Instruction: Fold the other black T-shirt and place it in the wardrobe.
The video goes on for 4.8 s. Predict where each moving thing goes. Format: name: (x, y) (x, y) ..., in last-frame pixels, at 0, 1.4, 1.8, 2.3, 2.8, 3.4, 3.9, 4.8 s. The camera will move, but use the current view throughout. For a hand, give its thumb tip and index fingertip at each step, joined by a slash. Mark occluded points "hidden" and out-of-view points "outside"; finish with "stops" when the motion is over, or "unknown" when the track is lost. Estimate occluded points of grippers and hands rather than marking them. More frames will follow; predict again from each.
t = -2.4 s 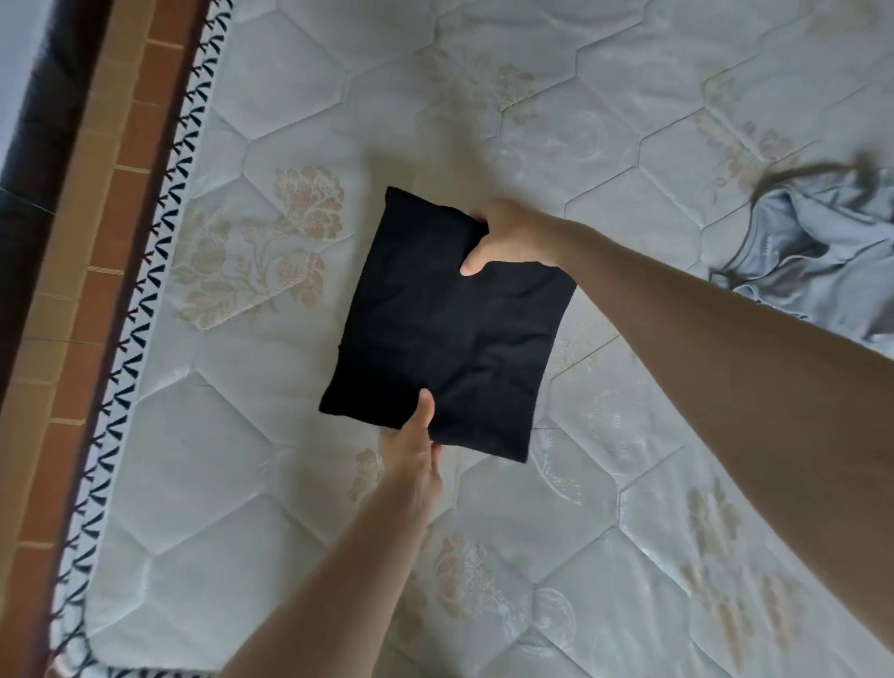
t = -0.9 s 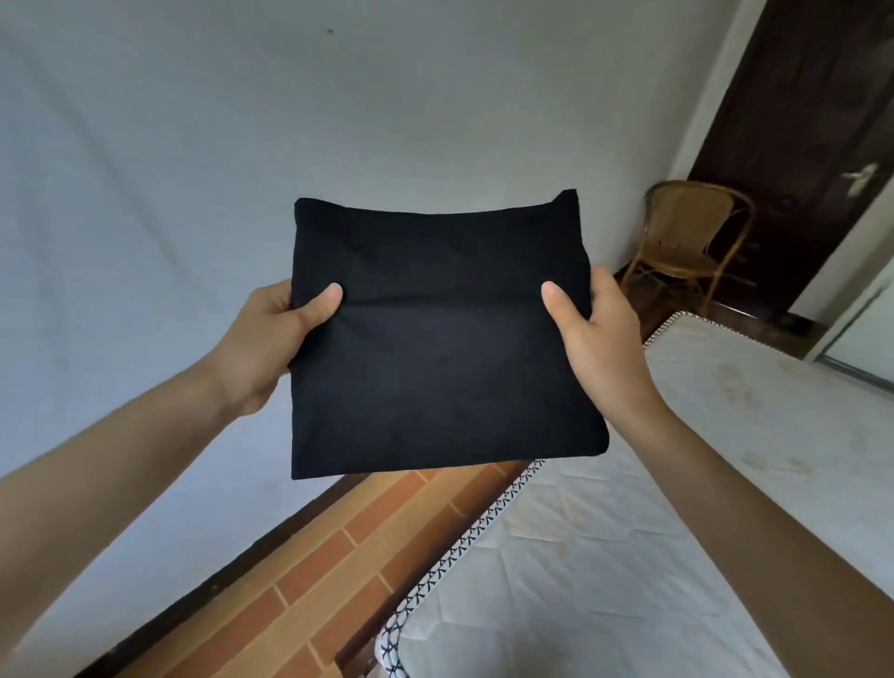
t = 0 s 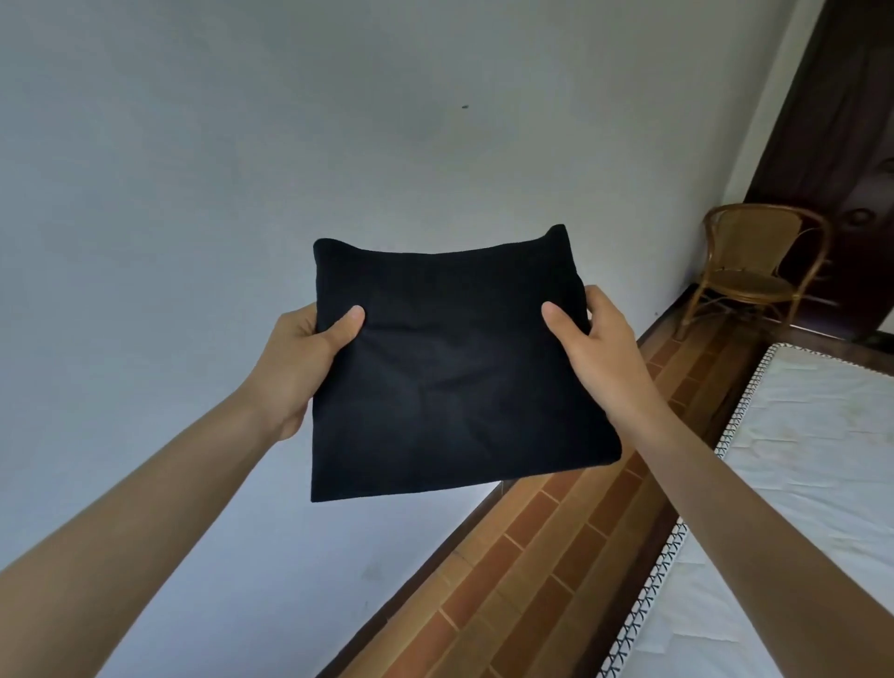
folded black T-shirt: (455, 366) (683, 172) (726, 179) (778, 155) (781, 152) (808, 158) (886, 149) outside
left hand: (360, 305)/(378, 313) (648, 136)/(654, 139) (696, 146)/(701, 148) (748, 126)/(752, 126) (757, 129)/(762, 129) (788, 137)/(792, 137) (870, 127)/(874, 129) outside
right hand: (549, 299)/(551, 292) (749, 139)/(760, 139) (788, 151)/(801, 152) (833, 129)/(847, 127) (826, 132)/(837, 131) (851, 142)/(857, 144) outside outside

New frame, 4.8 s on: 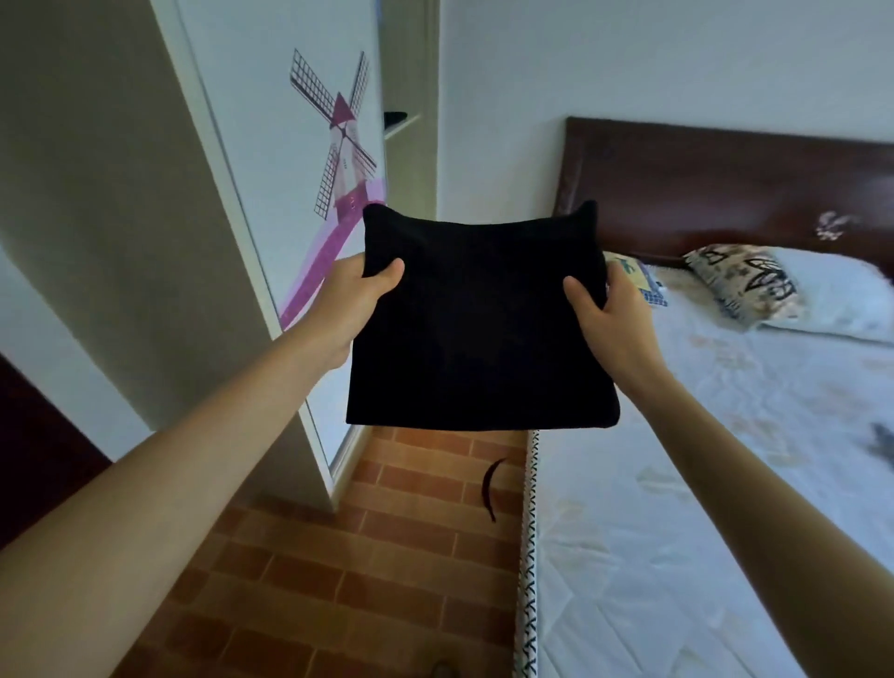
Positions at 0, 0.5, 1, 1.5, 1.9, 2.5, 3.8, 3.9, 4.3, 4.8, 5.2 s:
folded black T-shirt: (483, 324) (509, 219) (485, 187) (469, 158) (484, 141) (487, 125) (413, 84) (410, 83) (392, 88) (376, 101) (374, 112)
left hand: (403, 259)/(408, 252) (452, 170)/(450, 174) (442, 147)/(444, 149) (436, 122)/(440, 124) (457, 112)/(460, 114) (465, 101)/(467, 101) (389, 73)/(387, 77) (386, 73)/(383, 77) (367, 81)/(364, 84) (349, 94)/(347, 98) (350, 107)/(349, 113)
right hand: (568, 274)/(575, 264) (567, 179)/(575, 184) (529, 154)/(535, 156) (507, 131)/(514, 133) (516, 119)/(520, 121) (513, 106)/(517, 108) (419, 71)/(418, 74) (412, 71)/(410, 74) (387, 76)/(384, 78) (368, 87)/(368, 89) (367, 101)/(368, 104)

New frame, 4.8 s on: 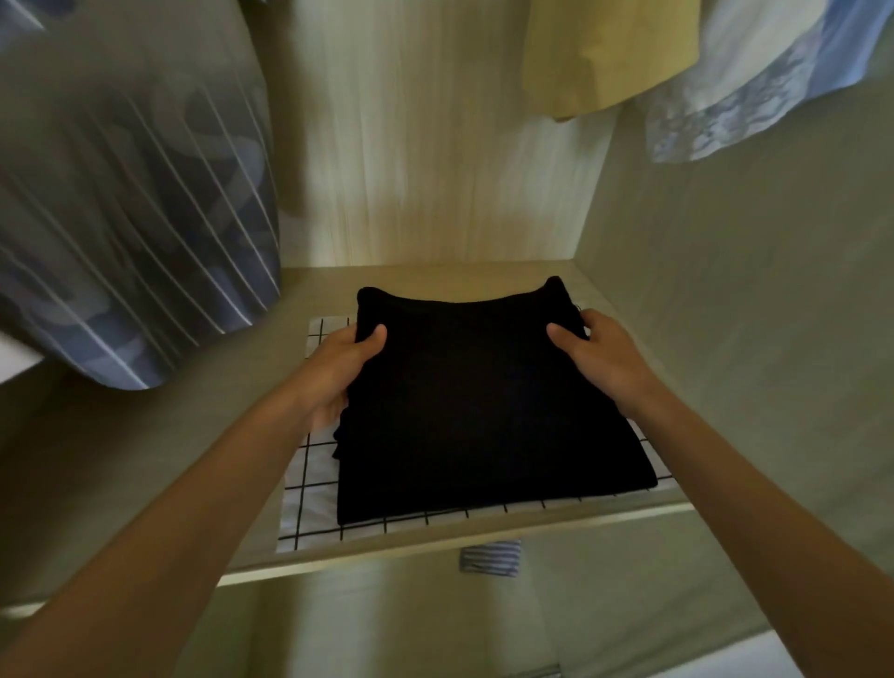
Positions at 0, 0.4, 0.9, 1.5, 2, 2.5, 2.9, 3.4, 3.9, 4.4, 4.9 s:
folded black T-shirt: (478, 398) (481, 410) (488, 415) stops
left hand: (388, 327)/(402, 328) (395, 358)/(405, 363) (411, 421)/(404, 402) (408, 340)/(408, 359) (387, 346)/(368, 327) (473, 367)/(467, 337) (456, 365)/(444, 331) (423, 399)/(403, 365) (461, 434)/(440, 407) (434, 461)/(414, 415) outside/(40, 610)
right hand: (551, 320)/(554, 324) (542, 350)/(543, 357) (555, 402)/(549, 398) (552, 331)/(549, 352) (564, 341)/(561, 332) (477, 350)/(474, 331) (500, 346)/(503, 318) (517, 380)/(528, 348) (533, 437)/(519, 385) (552, 439)/(543, 408) (274, 499)/(231, 548)

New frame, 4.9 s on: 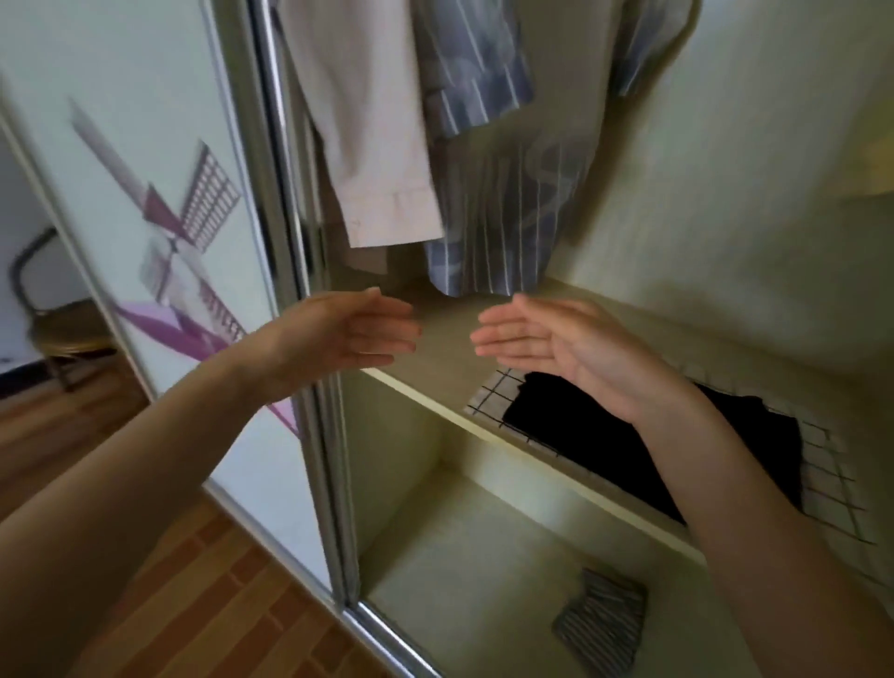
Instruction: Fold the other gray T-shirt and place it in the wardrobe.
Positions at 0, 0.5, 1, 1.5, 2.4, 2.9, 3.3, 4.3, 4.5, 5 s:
left hand: (383, 298)/(410, 315) outside outside outside outside outside outside outside outside outside
right hand: (511, 303)/(480, 324) (3, 309)/outside outside outside outside outside outside outside outside outside

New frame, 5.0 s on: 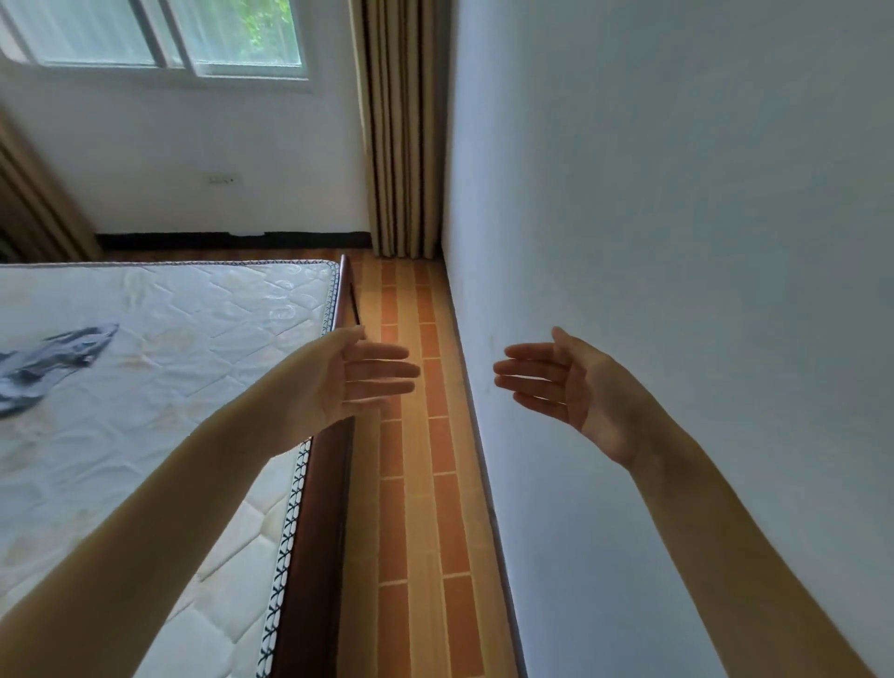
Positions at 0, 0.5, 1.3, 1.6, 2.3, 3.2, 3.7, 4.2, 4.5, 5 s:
left hand: (369, 333)/(410, 360) (337, 188)/(369, 211) (336, 109)/(356, 123) (324, 98)/(342, 111) (303, 74)/(317, 84) (259, 72)/(272, 79) (229, 75)/(241, 83) (157, 63)/(169, 71) (118, 80)/(128, 87) (60, 75)/(65, 82)
right hand: (551, 334)/(506, 357) (452, 187)/(426, 208) (413, 105)/(396, 118) (395, 90)/(381, 103) (361, 65)/(350, 79) (298, 62)/(294, 73) (260, 60)/(257, 72) (184, 47)/(184, 59) (131, 62)/(135, 76) (41, 62)/(55, 74)

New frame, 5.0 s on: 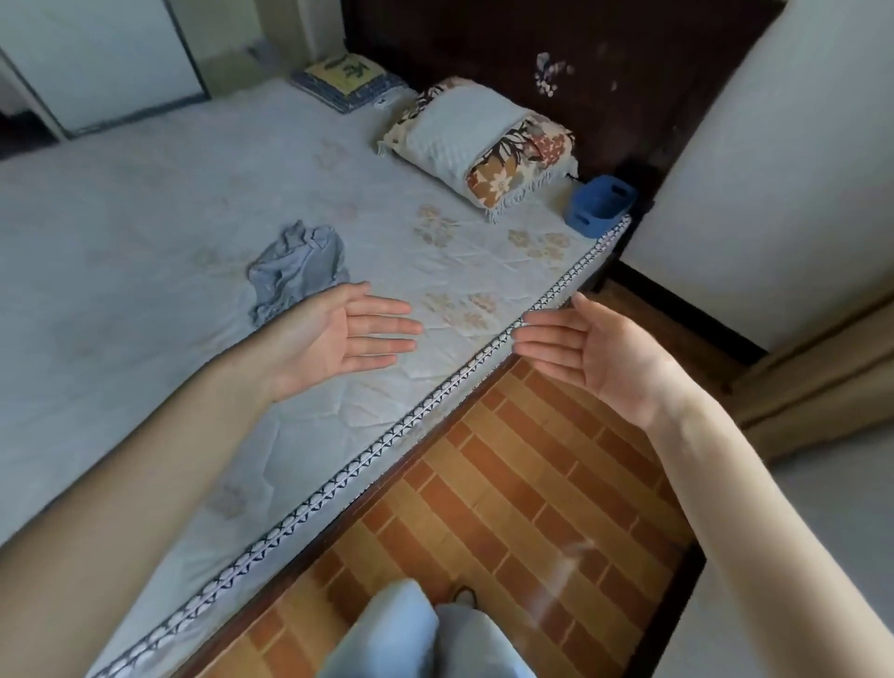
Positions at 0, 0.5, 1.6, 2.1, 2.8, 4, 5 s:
gray T-shirt: (298, 271) (298, 271) (298, 271) (298, 271) (298, 285) (135, 100) (175, 72)
left hand: (373, 289)/(412, 314) (265, 225)/(305, 242) (246, 262)/(260, 268) (282, 311)/(264, 310) (256, 311)/(252, 318) outside outside/(3, 49)
right hand: (571, 299)/(521, 321) (423, 199)/(396, 229) (306, 227)/(301, 240) (297, 282)/(293, 283) (263, 273)/(240, 271) outside outside

